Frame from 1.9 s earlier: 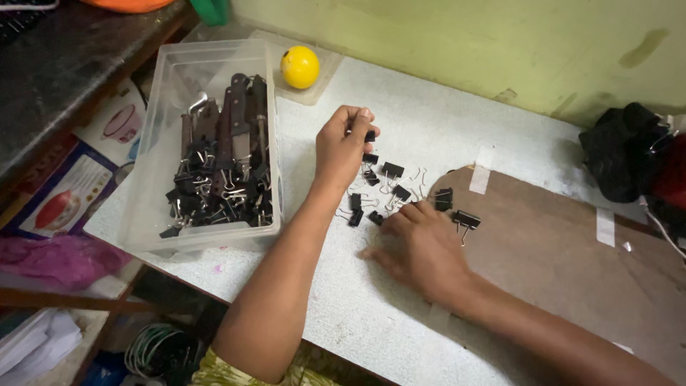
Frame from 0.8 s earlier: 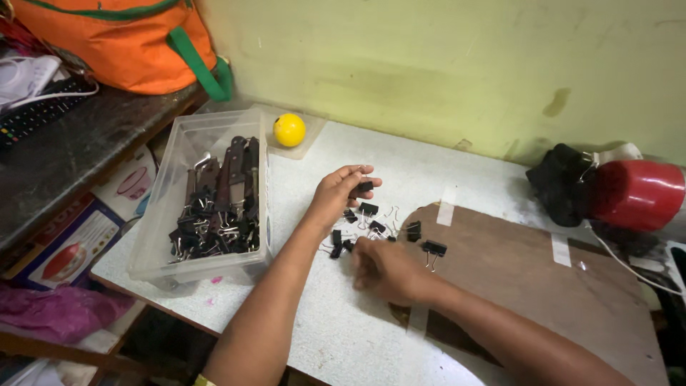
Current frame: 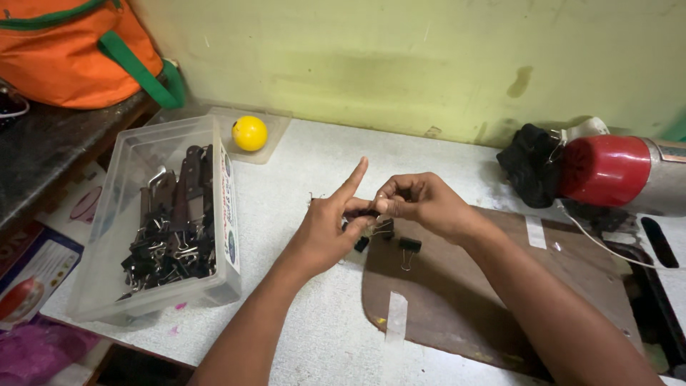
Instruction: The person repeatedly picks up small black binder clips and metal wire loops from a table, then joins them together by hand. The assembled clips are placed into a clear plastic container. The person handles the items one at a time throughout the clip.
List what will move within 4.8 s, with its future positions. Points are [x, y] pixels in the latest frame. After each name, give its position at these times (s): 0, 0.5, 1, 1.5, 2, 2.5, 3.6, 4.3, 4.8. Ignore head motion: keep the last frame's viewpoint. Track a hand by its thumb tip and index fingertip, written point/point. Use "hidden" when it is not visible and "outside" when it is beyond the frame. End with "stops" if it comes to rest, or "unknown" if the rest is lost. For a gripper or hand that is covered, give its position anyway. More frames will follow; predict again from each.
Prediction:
small black binder clip: [367, 212] [375, 208] [343, 189] [361, 204] [354, 210] [357, 204] [360, 205] [353, 198] [355, 201]
metal wire loop: [381, 206] [383, 201] [387, 178] [367, 191] [365, 195] [362, 199] hidden [359, 196] [361, 197]
left hand: [368, 221]/[363, 155] [370, 212]/[380, 194] [340, 180]/[346, 183] [361, 198]/[363, 199] [369, 215]/[366, 206] [352, 190]/[362, 195] [358, 197]/[362, 191] [347, 191]/[356, 191] [349, 195]/[357, 194]
right hand: [376, 206]/[373, 207] [383, 191]/[381, 199] [392, 186]/[388, 168] [374, 197]/[370, 186] [381, 225]/[366, 199] [381, 203]/[362, 188] [389, 214]/[368, 179] [386, 214]/[365, 184] [384, 208]/[364, 181]

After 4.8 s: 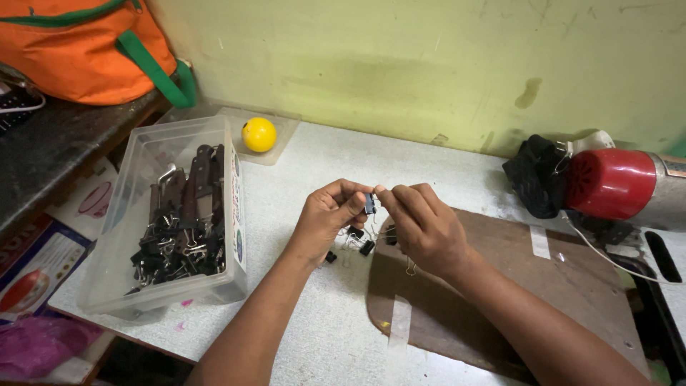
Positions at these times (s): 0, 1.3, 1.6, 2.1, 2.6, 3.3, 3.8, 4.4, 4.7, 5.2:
small black binder clip: [369, 203] [376, 209] [377, 212] [374, 214] [372, 212] [374, 213] [367, 201] [330, 165] hidden hidden
metal wire loop: [376, 198] [381, 205] hidden hidden hidden [382, 204] [377, 210] [328, 172] hidden hidden
left hand: [364, 196]/[370, 196] [376, 203]/[369, 205] [378, 205]/[371, 207] [378, 203]/[366, 210] [374, 202]/[366, 208] [372, 210]/[367, 193] [374, 206]/[370, 195] [321, 161]/[339, 166] [323, 171]/[325, 183] [317, 172]/[322, 178]
right hand: [397, 210]/[380, 183] [400, 212]/[383, 196] [397, 212]/[383, 196] [397, 212]/[380, 200] [395, 212]/[380, 196] [382, 212]/[377, 205] [384, 209]/[382, 208] [338, 180]/[337, 170] [188, 215]/[187, 210] [358, 175]/[365, 172]

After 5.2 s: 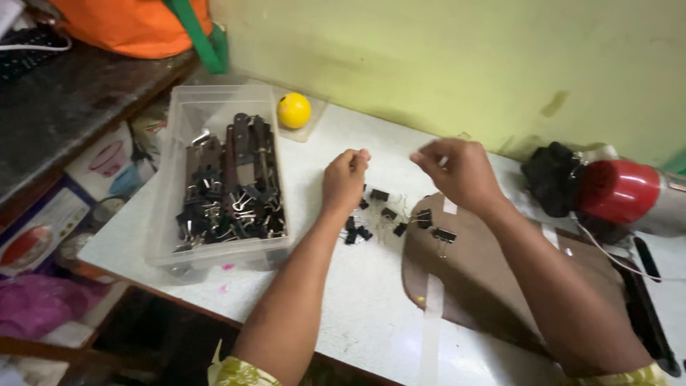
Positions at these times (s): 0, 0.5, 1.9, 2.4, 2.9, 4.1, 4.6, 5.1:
black binder clip: [379, 195] [395, 196] [354, 164] [357, 162] [357, 161] hidden [365, 169] [366, 167]
black binder clip: [400, 228] [400, 228] [410, 186] stops
black binder clip: [364, 233] [364, 233] [364, 233] [389, 243] [386, 254] stops
left hand: [364, 153]/[365, 160] [389, 208]/[396, 195] [366, 155]/[361, 165] [362, 151]/[357, 162] [361, 152]/[358, 164] [370, 170]/[375, 177] [371, 171]/[371, 160] [363, 171]/[369, 158]
right hand: [415, 159]/[420, 157] [432, 201]/[435, 201] [436, 209]/[414, 205] [407, 235]/[397, 232] [403, 222]/[380, 208] [412, 198]/[405, 189] [386, 196]/[394, 196] [388, 200]/[397, 202]

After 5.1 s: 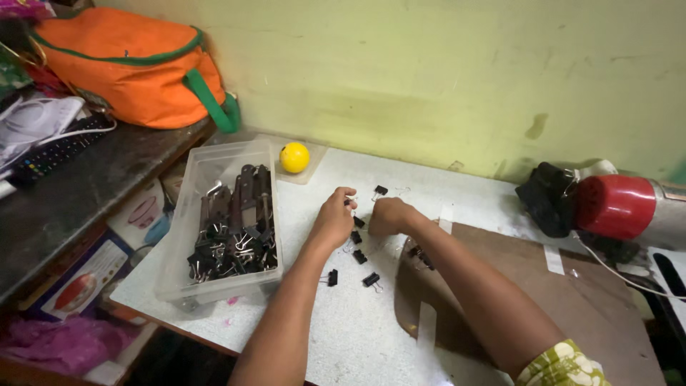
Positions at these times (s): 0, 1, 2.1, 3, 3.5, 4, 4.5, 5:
black binder clip: [348, 200] [350, 203] [348, 220] [389, 238] [399, 237] [396, 226] [397, 228] [395, 222]
metal wire loop: hidden hidden hidden [413, 232] [415, 237] [413, 254] [415, 214] [414, 231]
left hand: [348, 204]/[352, 192] [348, 205]/[351, 197] [356, 227]/[355, 223] [396, 248]/[406, 229] [396, 237]/[401, 232] [393, 233]/[399, 217] [393, 233]/[400, 208] [395, 229]/[399, 219]
right hand: [375, 229]/[385, 230] [366, 234]/[371, 227] [354, 235]/[367, 229] [421, 242]/[418, 231] [428, 238]/[420, 232] [426, 258]/[424, 254] [429, 248]/[419, 240] [424, 233]/[418, 232]

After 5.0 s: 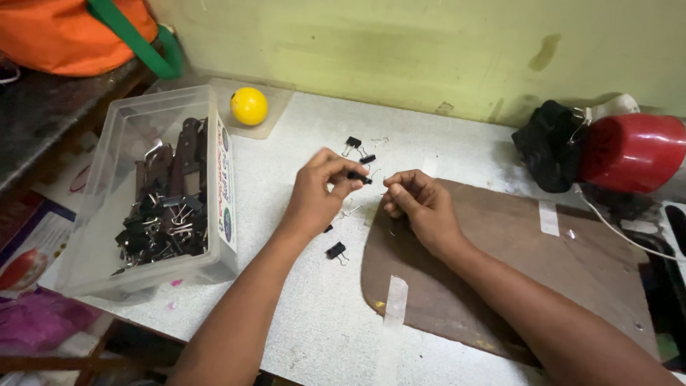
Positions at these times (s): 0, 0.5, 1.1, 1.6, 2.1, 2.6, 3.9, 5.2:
black binder clip: [359, 177] [362, 185] [365, 190] [368, 189] [375, 189] [375, 194] [378, 193] [372, 193]
left hand: [359, 185]/[364, 173] [367, 180]/[379, 170] [370, 186]/[381, 176] [375, 190]/[377, 180] [379, 194]/[374, 186] [372, 186]/[373, 188] [379, 186]/[376, 184] [366, 179]/[372, 187]
right hand: [395, 188]/[388, 186] [398, 186]/[394, 180] [391, 192]/[391, 186] [386, 204]/[385, 185] [397, 200]/[387, 178] [399, 204]/[387, 180] [397, 203]/[391, 177] [398, 187]/[388, 181]

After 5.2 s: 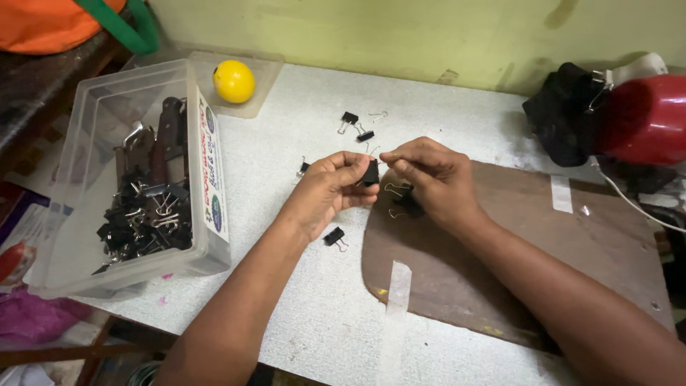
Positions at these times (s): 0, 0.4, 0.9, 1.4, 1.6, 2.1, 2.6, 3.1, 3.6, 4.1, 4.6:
black binder clip: [370, 173] [369, 173] [368, 175] [372, 179] [370, 167] [367, 163] [374, 165] [376, 167] [379, 165] [384, 167] [386, 168]
metal wire loop: [382, 163] [380, 166] [379, 167] [380, 172] [380, 170] [379, 165] [385, 163] [387, 166] [391, 163] [395, 164] [397, 165]
left hand: [363, 158]/[370, 167] [362, 157]/[367, 171] [362, 155]/[366, 172] [368, 160]/[368, 175] [375, 175]/[370, 162] [377, 175]/[369, 152] [382, 180]/[375, 157] [381, 183]/[381, 154] [386, 182]/[382, 151] [390, 180]/[387, 154] [397, 183]/[387, 156]
right hand: [398, 165]/[387, 159] [397, 168]/[386, 162] [402, 169]/[384, 160] [406, 173]/[383, 158] [406, 180]/[381, 155] [391, 178]/[376, 149] [398, 181]/[386, 147] [403, 182]/[390, 155] [413, 178]/[397, 151] [418, 174]/[401, 159] [414, 173]/[401, 159]

